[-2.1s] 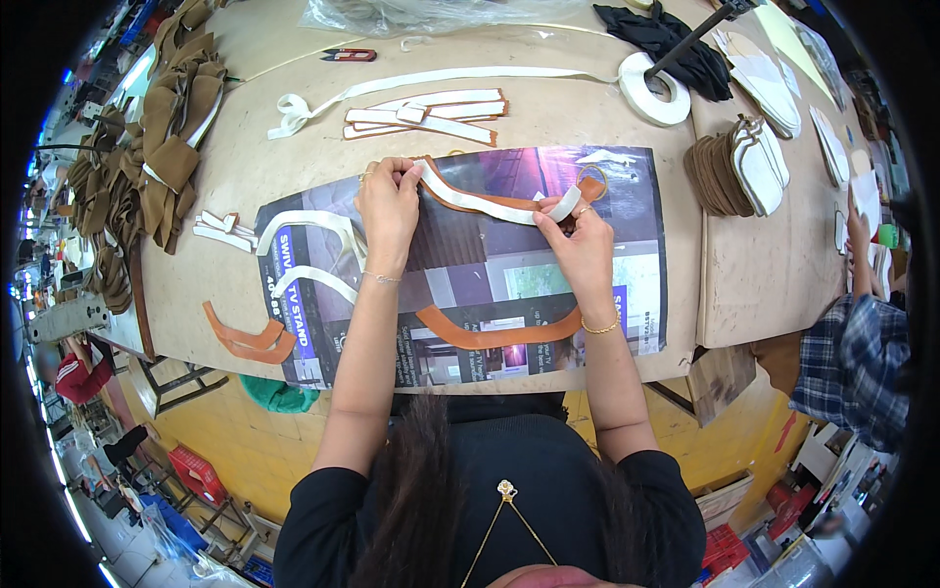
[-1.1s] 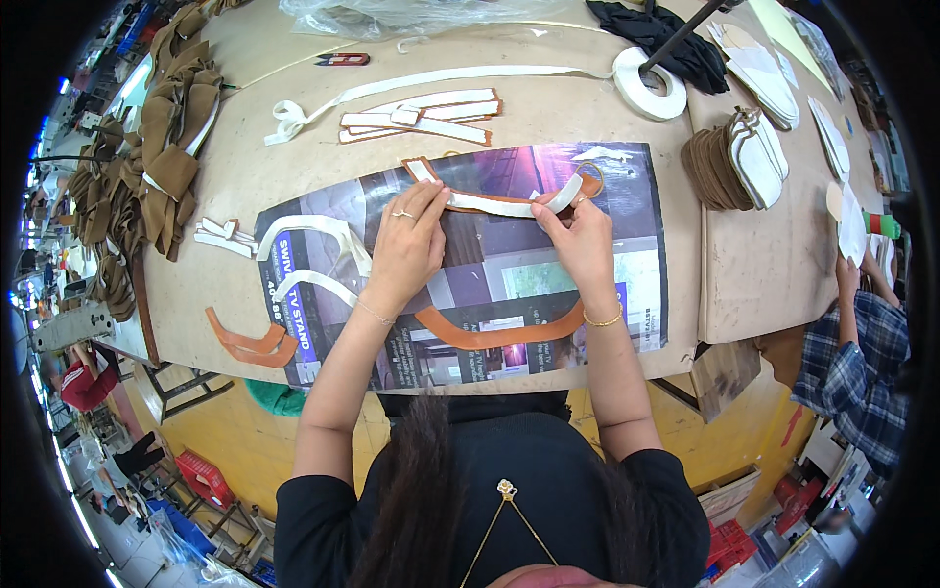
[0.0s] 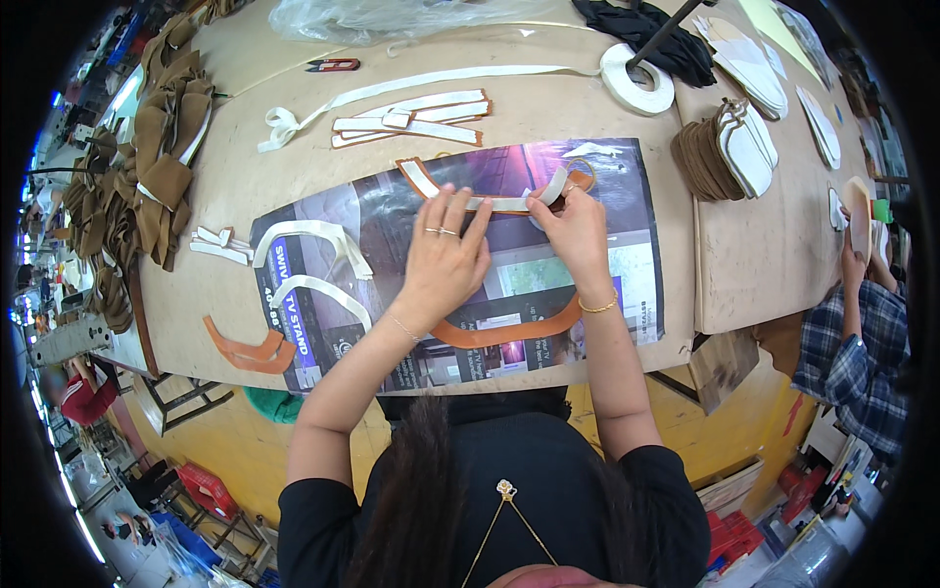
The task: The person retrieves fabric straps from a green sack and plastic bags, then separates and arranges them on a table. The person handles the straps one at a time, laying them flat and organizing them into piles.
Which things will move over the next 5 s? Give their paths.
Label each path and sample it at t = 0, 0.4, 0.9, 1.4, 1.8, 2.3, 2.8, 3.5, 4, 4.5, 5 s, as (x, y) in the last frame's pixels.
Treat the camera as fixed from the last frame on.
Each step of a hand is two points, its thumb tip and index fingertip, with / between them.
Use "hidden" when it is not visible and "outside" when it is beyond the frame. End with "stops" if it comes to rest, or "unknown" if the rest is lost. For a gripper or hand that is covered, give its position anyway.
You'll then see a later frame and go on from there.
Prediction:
curved brown leather piece: (495, 212) (507, 214) (510, 215) (497, 199) (477, 196) (485, 196) (491, 197) (491, 197) (497, 202) (499, 188) (499, 206)
left hand: (484, 242)/(491, 201) (497, 238)/(499, 199) (500, 239)/(501, 199) (512, 247)/(525, 207) (531, 247)/(535, 205) (537, 243)/(540, 202) (545, 245)/(552, 202) unknown
right hand: (531, 201)/(538, 198) (537, 197)/(544, 200) (548, 201)/(562, 204) (548, 201)/(561, 206) (548, 202)/(562, 207) (569, 182)/(579, 184) (575, 185)/(582, 187) (584, 177)/(607, 172) (564, 185)/(593, 170) (560, 184)/(590, 168) (560, 186)/(575, 166)

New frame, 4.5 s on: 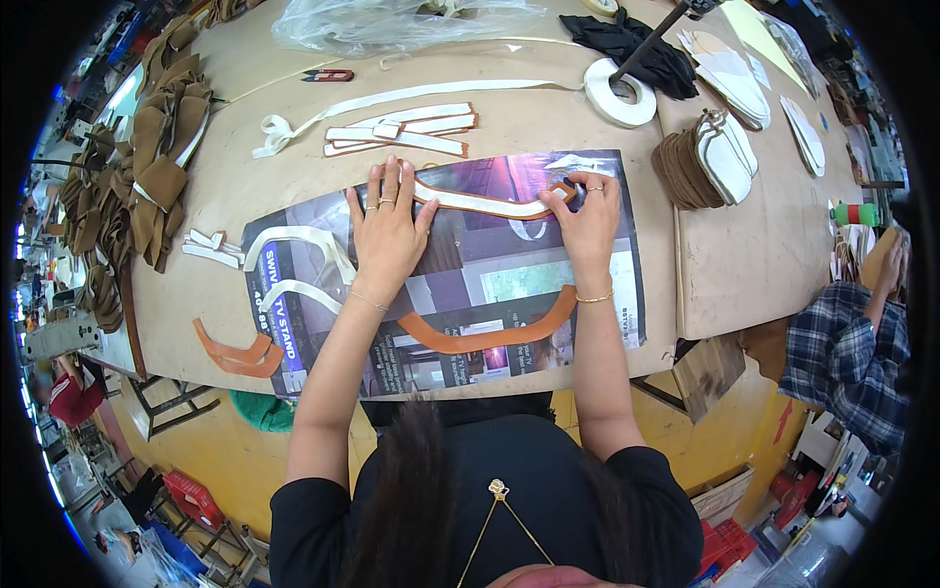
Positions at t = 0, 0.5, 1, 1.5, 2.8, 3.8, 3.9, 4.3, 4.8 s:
curved white fabric strip: (485, 206) (485, 223) (468, 220) (480, 216) (489, 219) stops
curved brown leather piece: (485, 198) (485, 215) (467, 214) (480, 210) (490, 212) stops
left hand: (432, 204)/(406, 163) (442, 231)/(417, 189) (441, 236)/(437, 197) (430, 217)/(404, 184) (267, 292)/(259, 282) (341, 228)/(336, 203) (339, 227)/(335, 202) (342, 240)/(335, 212) (332, 240)/(337, 211)
right hand: (544, 195)/(574, 180) (543, 197)/(559, 177) (474, 283)/(473, 221) (535, 256)/(544, 206) (408, 298)/(400, 280) (346, 211)/(341, 196) (344, 206)/(339, 193) (356, 217)/(349, 202) (368, 225)/(376, 209)

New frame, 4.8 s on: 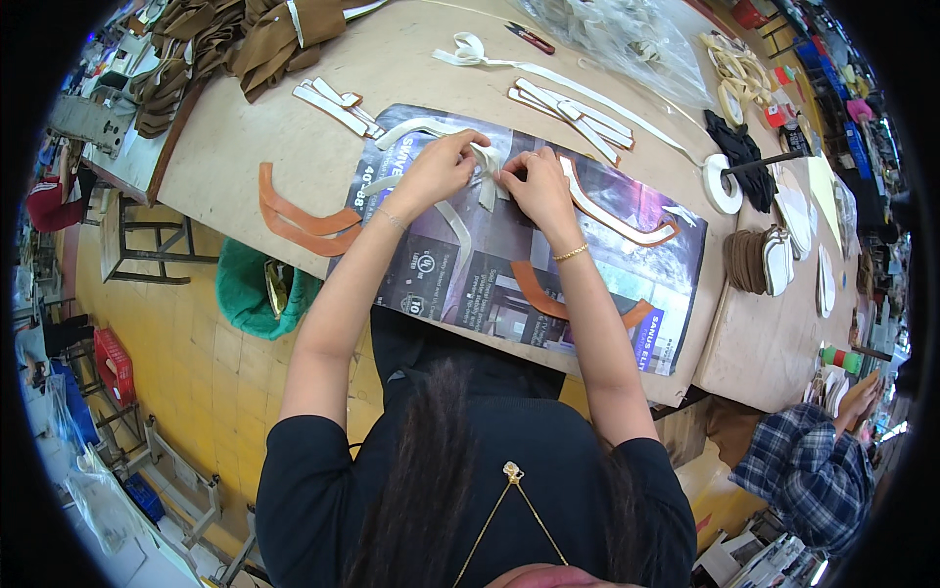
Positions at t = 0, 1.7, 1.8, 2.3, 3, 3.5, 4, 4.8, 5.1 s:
twisted white fabric strip: (441, 128) (422, 58) (408, 72) (424, 64) stops
curved white fabric strip: hidden (494, 190) (508, 190) (522, 202) (306, 135) (477, 238) (549, 320) (556, 312) (572, 317)
curved white fabric strip: hidden (508, 225) (506, 217) (524, 202) stops
left hand: (469, 165)/(486, 145) (426, 64)/(436, 47) (449, 105)/(464, 84) (488, 196)/(498, 188) (289, 114)/(295, 106) (440, 246)/(435, 241) (493, 312)/(488, 307) (516, 307)/(514, 300) (520, 302)/(521, 294)
right hand: (505, 172)/(515, 165) (517, 218)/(524, 221) (530, 216)/(538, 224) (535, 206)/(541, 211) (518, 202)/(513, 210) (480, 263)/(489, 235) (585, 338)/(574, 319) (586, 352)/(585, 354) (614, 342)/(614, 340)

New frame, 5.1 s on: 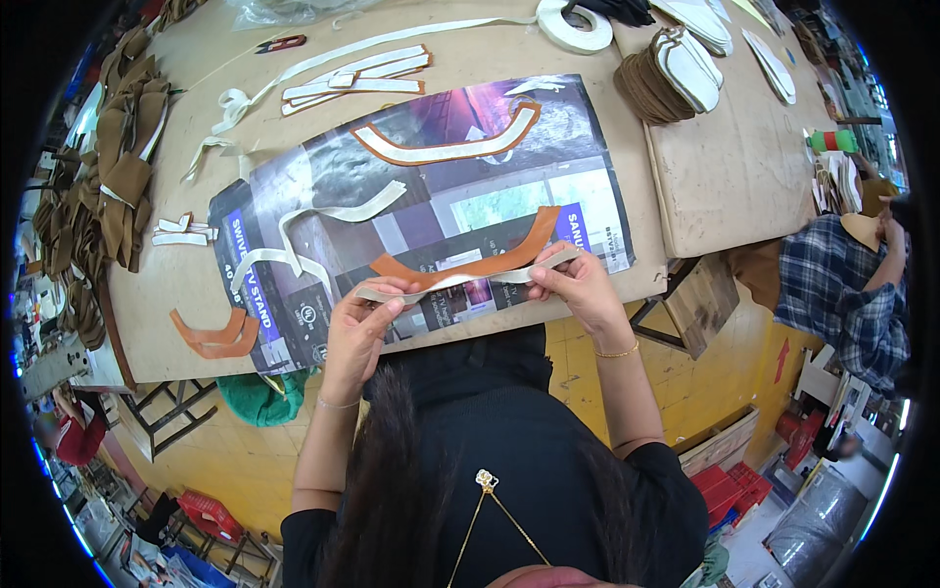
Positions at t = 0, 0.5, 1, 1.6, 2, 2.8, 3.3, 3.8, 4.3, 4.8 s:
curved white fabric strip: (466, 278) (473, 288) (466, 279) (458, 280) (455, 285) (307, 229) (337, 72) hidden hidden hidden
clear plastic bag: (301, 9) (301, 9) (301, 9) (301, 9) (301, 9) (301, 9) (301, 9) outside outside outside
left hand: (397, 300)/(396, 290) (419, 290)/(375, 251) (418, 285)/(373, 242) (398, 291)/(343, 244) (384, 296)/(327, 248) (259, 260)/(237, 249) (313, 121)/(304, 89) (351, 9)/outside (313, 33)/outside outside
right hand: (534, 272)/(536, 269) (518, 270)/(526, 250) (505, 265)/(515, 230) (518, 247)/(503, 232) (518, 257)/(499, 229) (379, 218)/(380, 172) (399, 38)/(388, 31) outside outside (361, 7)/(372, 5)

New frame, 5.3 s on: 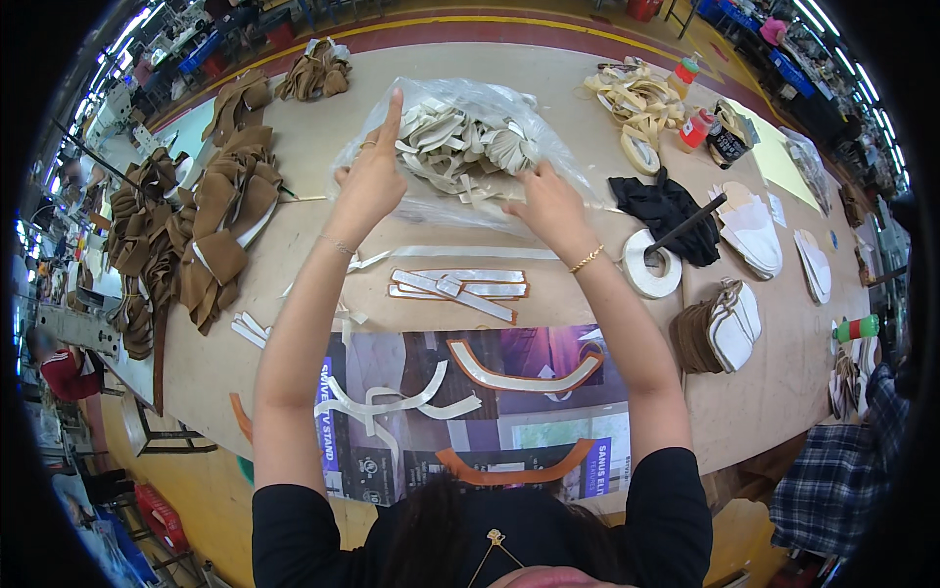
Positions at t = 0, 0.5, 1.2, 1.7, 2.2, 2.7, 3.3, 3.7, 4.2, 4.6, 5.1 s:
clear plastic bag: (463, 154) (446, 157) (462, 162) (459, 161) (460, 154) (446, 129) (454, 134) (458, 136) (471, 130) (468, 134) (470, 142)
bunch of off-white fabric straps: (463, 143) (463, 143) (463, 143) (463, 143) (487, 140) (460, 132) (468, 146) (470, 148) (486, 140) (495, 142) (489, 146)
crumpled off-white fabric strap: hidden hidden hidden hidden hidden hidden hidden hidden hidden (540, 145) (570, 201)
left hand: (383, 174)/(393, 94) (385, 197)/(395, 118) (447, 224)/(462, 167) (452, 236)/(464, 177) (448, 148)/(476, 85) (393, 121)/(431, 56) (399, 146)/(446, 81) (406, 173)/(459, 94) (472, 169)/(491, 142) (491, 200)/(515, 171) (489, 190)/(508, 164)
right hand: (511, 201)/(520, 184) (406, 209)/(418, 189) (567, 224)/(574, 204) (545, 225)/(552, 228) (524, 194)/(528, 167) (509, 165)/(508, 149) (506, 151)/(517, 137) (503, 143)/(512, 133) (514, 139)/(519, 140) (558, 119)/(549, 119) (568, 168)/(560, 169)

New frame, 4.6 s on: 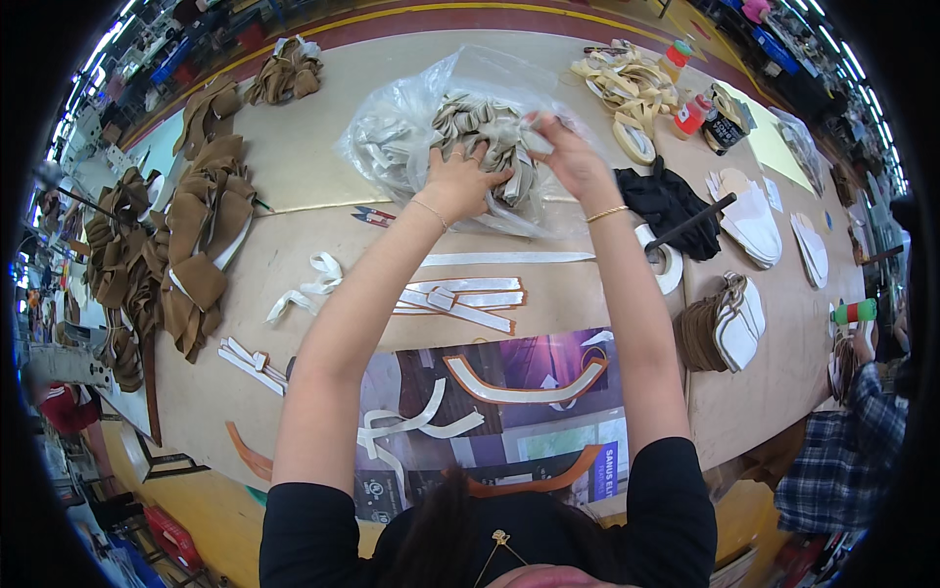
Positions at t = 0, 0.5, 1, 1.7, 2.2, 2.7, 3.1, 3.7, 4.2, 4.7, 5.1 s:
clear plastic bag: (452, 132) (455, 142) (455, 142) (463, 142) (467, 137) (419, 145) (436, 171) (471, 188) (481, 140) stops
bunch of off-white fabric straps: (482, 140) (475, 145) (473, 142) (475, 156) (471, 156) (425, 155) (434, 183) (472, 206) (495, 158) (491, 152) (499, 151)
crumpled off-white fabric strap: (530, 140) (570, 205) (514, 186) (518, 177) hidden hidden hidden hidden hidden hidden hidden
left hand: (479, 201)/(504, 168) (477, 191)/(495, 161) (460, 200)/(481, 176) (462, 247)/(460, 221) (387, 113)/(408, 61) (331, 181)/(365, 80) (330, 187)/(331, 115) (376, 216)/(394, 130) (445, 160)/(441, 129) (444, 131)/(463, 104) (432, 137)/(453, 96)
right hand: (549, 112)/(539, 111) (566, 169)/(556, 169) (518, 177)/(505, 147) (514, 156)/(525, 146) (532, 176)/(535, 165) (404, 170)/(399, 120) (495, 197)/(477, 170) (517, 173)/(502, 145) (514, 109)/(514, 95) (500, 111)/(476, 80) (486, 124)/(461, 106)

